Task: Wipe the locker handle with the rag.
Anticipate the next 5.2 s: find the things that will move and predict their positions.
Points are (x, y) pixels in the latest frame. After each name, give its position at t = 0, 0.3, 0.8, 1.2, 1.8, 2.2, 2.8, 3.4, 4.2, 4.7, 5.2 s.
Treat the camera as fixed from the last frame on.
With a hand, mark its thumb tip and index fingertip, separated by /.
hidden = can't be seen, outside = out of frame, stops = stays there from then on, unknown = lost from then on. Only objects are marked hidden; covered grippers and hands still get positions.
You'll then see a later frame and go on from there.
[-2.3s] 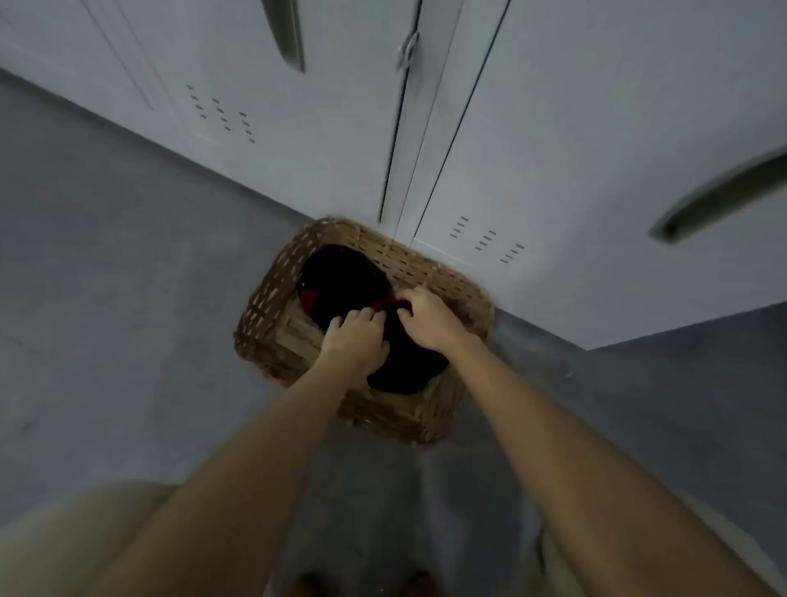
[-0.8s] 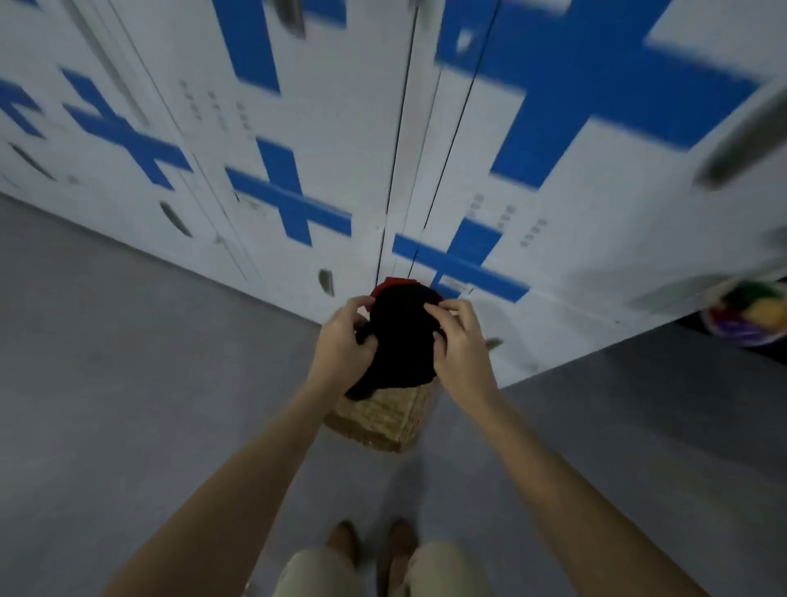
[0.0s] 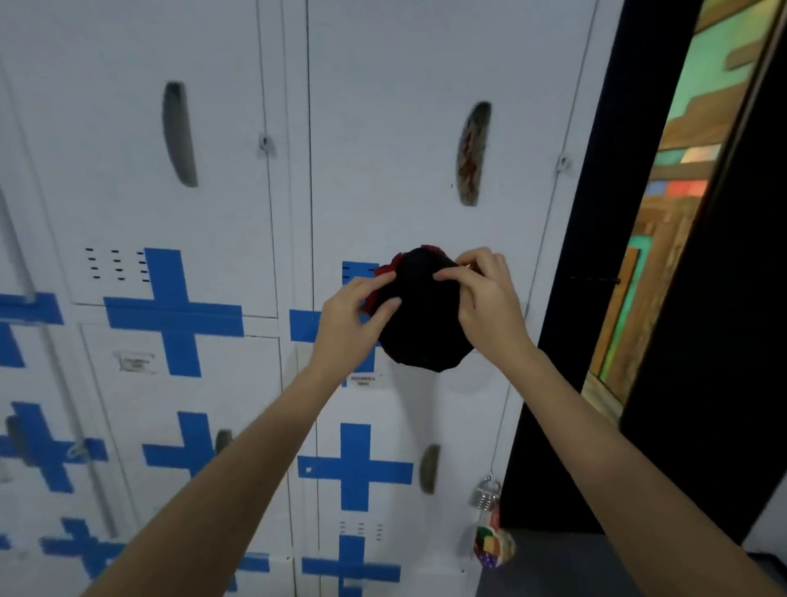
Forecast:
black and red rag: (424, 310) (469, 262) (509, 224) (509, 210) (507, 223) (505, 230) (511, 197) (490, 217) (492, 226) (491, 223) (484, 195)
left hand: (395, 302)/(393, 272) (443, 250)/(448, 214) (458, 226)/(454, 183) (446, 188)/(451, 151) (449, 194)/(437, 140) (448, 191)/(436, 139) (444, 190)/(433, 137) stops
right hand: (460, 277)/(436, 276) (507, 240)/(491, 223) (476, 218)/(507, 182) (495, 196)/(492, 169) (494, 200)/(491, 184) (490, 208)/(490, 192) (506, 173)/(498, 156) (469, 206)/(469, 179) (472, 219)/(468, 185) (471, 207)/(469, 182) (469, 172)/(471, 152)

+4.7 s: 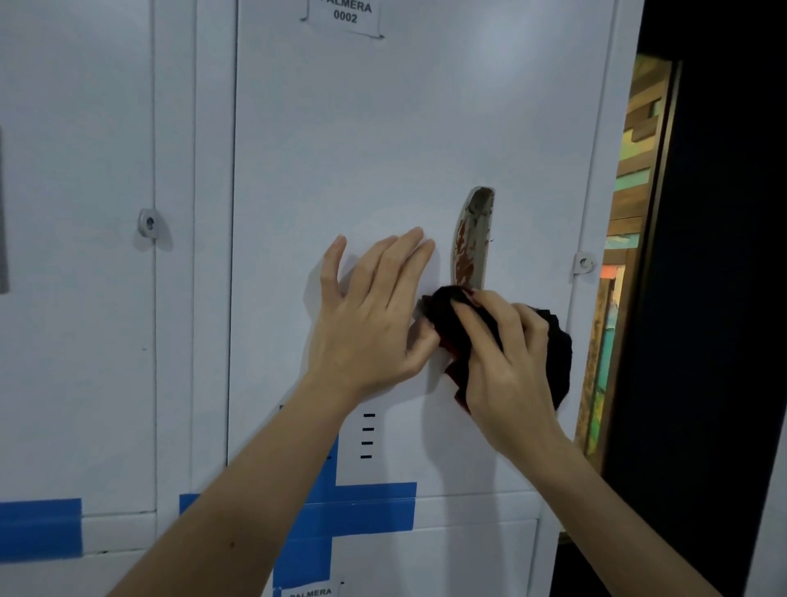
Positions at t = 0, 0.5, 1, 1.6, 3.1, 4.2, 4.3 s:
black and red rag: (500, 348) (493, 311) (497, 323) (505, 310) (527, 340) (527, 321) (533, 331)
right hand: (470, 326)/(463, 291) (476, 283)/(463, 252) (481, 305)/(466, 268) (493, 279)/(470, 254) (502, 314)/(482, 291) (511, 293)/(487, 269) (513, 301)/(491, 276)

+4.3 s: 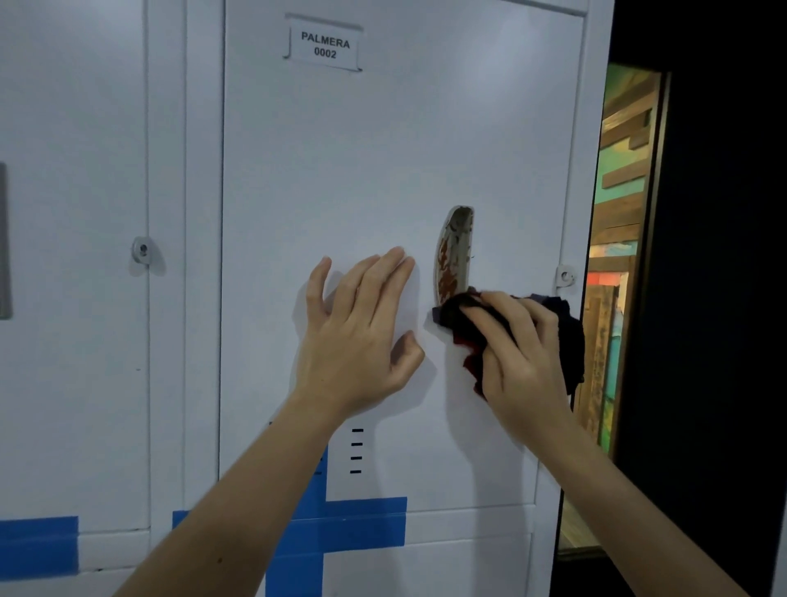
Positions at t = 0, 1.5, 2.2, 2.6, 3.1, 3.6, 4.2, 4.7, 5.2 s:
black and red rag: (514, 343) (511, 330) (507, 362) (496, 358) (479, 314) (480, 308) (479, 296) stops
left hand: (402, 323)/(391, 254) (403, 321)/(393, 253) (404, 321)/(392, 253) (406, 319)/(394, 255) (408, 318)/(394, 253) (407, 319)/(391, 254) (397, 286)/(392, 213) stops
right hand: (493, 315)/(473, 290) (488, 301)/(471, 278) (494, 340)/(468, 305) (470, 339)/(463, 303) (447, 281)/(439, 262) (453, 272)/(443, 250) (454, 263)/(448, 239) (456, 267)/(454, 238) (453, 262)/(451, 231)

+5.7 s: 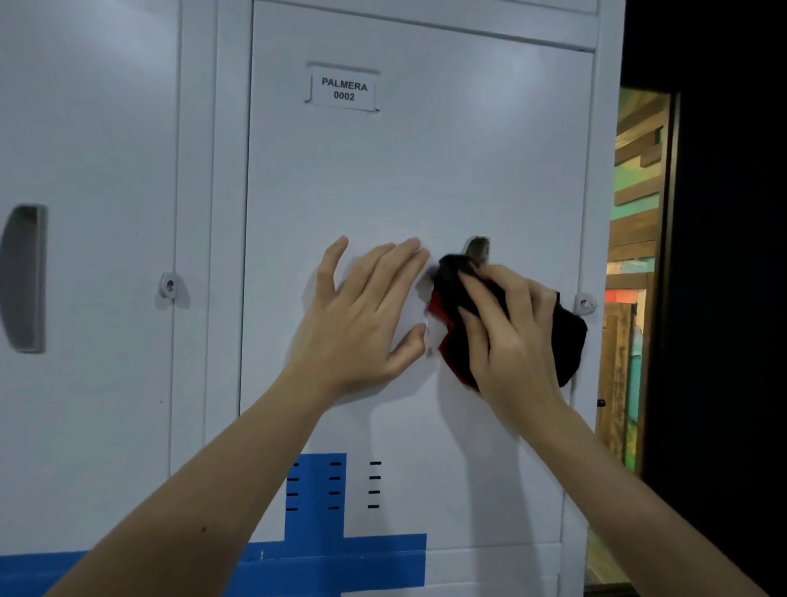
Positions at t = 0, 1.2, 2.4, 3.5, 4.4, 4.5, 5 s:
black and red rag: (504, 325) (502, 378) (526, 305) (529, 295) (537, 281) (527, 284) (515, 313)
right hand: (475, 297)/(471, 266) (466, 347)/(459, 316) (504, 277)/(492, 250) (503, 266)/(491, 236) (507, 251)/(498, 220) (496, 251)/(485, 219) (475, 288)/(462, 260)

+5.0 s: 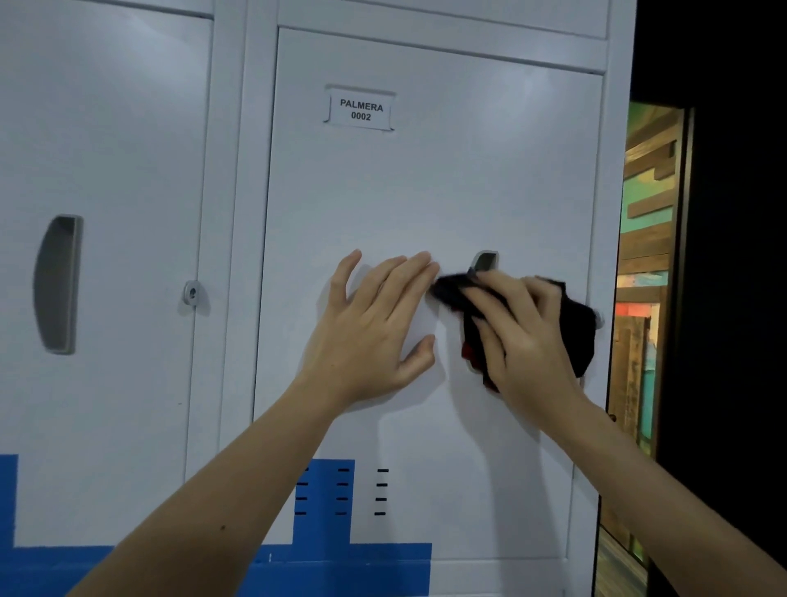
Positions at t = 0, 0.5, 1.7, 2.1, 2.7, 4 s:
black and red rag: (523, 327) (518, 344) (516, 361) (511, 368) (520, 313) (523, 392)
right hand: (484, 302)/(472, 275) (482, 317)/(468, 294) (481, 327)/(478, 300) (476, 337)/(469, 309) (480, 281)/(474, 258) (488, 365)/(474, 340)

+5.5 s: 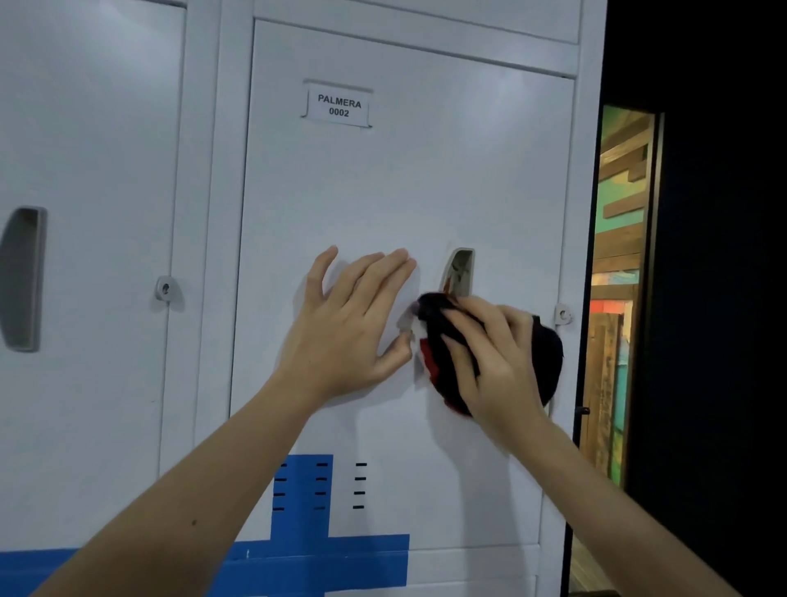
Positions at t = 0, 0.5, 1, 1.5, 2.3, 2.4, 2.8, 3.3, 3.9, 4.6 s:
black and red rag: (489, 353) (488, 317) (486, 320) (497, 398) (490, 307) (487, 334) (502, 290) (507, 378) (490, 302) (491, 307)
right hand: (458, 322)/(452, 298) (450, 283)/(441, 260) (451, 288)/(442, 266) (459, 377)/(444, 354) (451, 268)/(442, 252) (445, 299)/(435, 281) (463, 250)/(455, 234) (480, 352)/(479, 325) (464, 273)/(469, 244) (461, 283)/(461, 249)

